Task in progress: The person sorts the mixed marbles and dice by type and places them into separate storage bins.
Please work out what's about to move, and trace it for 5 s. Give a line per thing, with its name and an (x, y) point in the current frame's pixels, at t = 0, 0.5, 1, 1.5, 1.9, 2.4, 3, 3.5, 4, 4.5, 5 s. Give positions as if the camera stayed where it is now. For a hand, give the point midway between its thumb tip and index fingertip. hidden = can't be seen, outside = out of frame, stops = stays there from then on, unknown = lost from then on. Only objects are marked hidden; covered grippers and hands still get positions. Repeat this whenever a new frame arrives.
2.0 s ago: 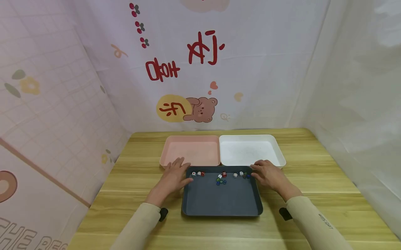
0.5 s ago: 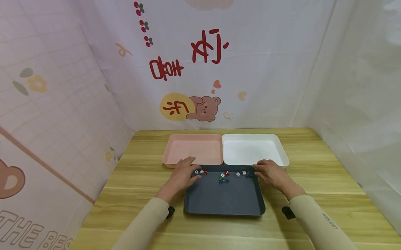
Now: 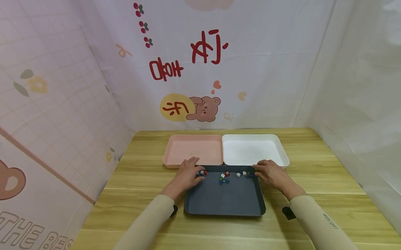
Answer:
red die: (206, 174) (206, 174) (206, 175) (206, 177) (205, 176) (203, 174) (202, 171) (202, 171) (201, 170) (200, 169) (199, 163)

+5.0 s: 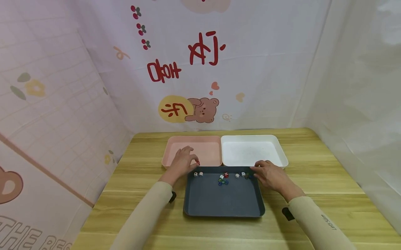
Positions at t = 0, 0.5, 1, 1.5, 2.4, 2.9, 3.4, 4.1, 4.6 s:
red die: (198, 164) (196, 158) stops
left hand: (198, 165) (195, 159) (193, 157) (194, 158) (194, 156) (194, 162) (195, 167) (195, 175) (196, 176)

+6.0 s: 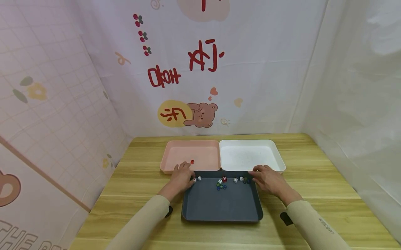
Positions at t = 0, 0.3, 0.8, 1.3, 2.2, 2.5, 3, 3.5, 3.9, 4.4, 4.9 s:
white die: (194, 180) (195, 179) (193, 176) (193, 172) (190, 168) (190, 167) (188, 166) (187, 165) stops
left hand: (194, 182) (195, 181) (194, 177) (193, 174) (190, 170) (190, 169) (188, 168) (187, 167) stops

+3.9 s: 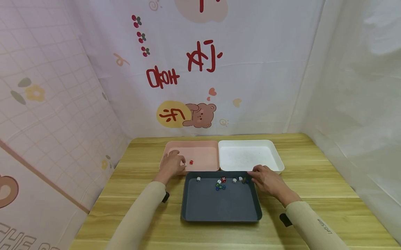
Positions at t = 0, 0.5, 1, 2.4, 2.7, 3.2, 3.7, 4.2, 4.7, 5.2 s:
left hand: (185, 166) (184, 165) (187, 165) (190, 163) (190, 164) (193, 168) (196, 172) (198, 178) (198, 181) (198, 182)

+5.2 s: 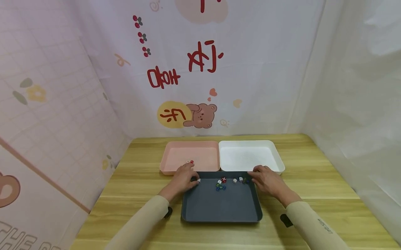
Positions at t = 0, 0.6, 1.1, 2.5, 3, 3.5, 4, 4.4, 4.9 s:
white die: (199, 181) (199, 181) (198, 179) (192, 169) (188, 165) stops
left hand: (198, 182) (199, 183) (199, 181) (192, 171) (188, 168) stops

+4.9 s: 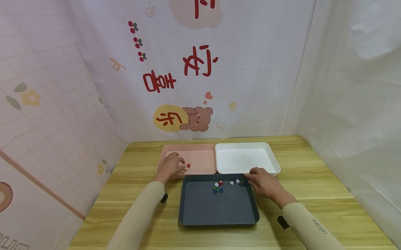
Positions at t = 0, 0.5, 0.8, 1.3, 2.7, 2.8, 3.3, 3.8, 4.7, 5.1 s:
blue glass marble: (221, 190) (221, 190) (221, 190) (221, 190) (221, 190) (221, 190) (221, 190) hidden hidden (221, 174)
left hand: (185, 167) (188, 167) (192, 167) (199, 171) (211, 183) (211, 184) (220, 186) (223, 191) (227, 188) (224, 177)

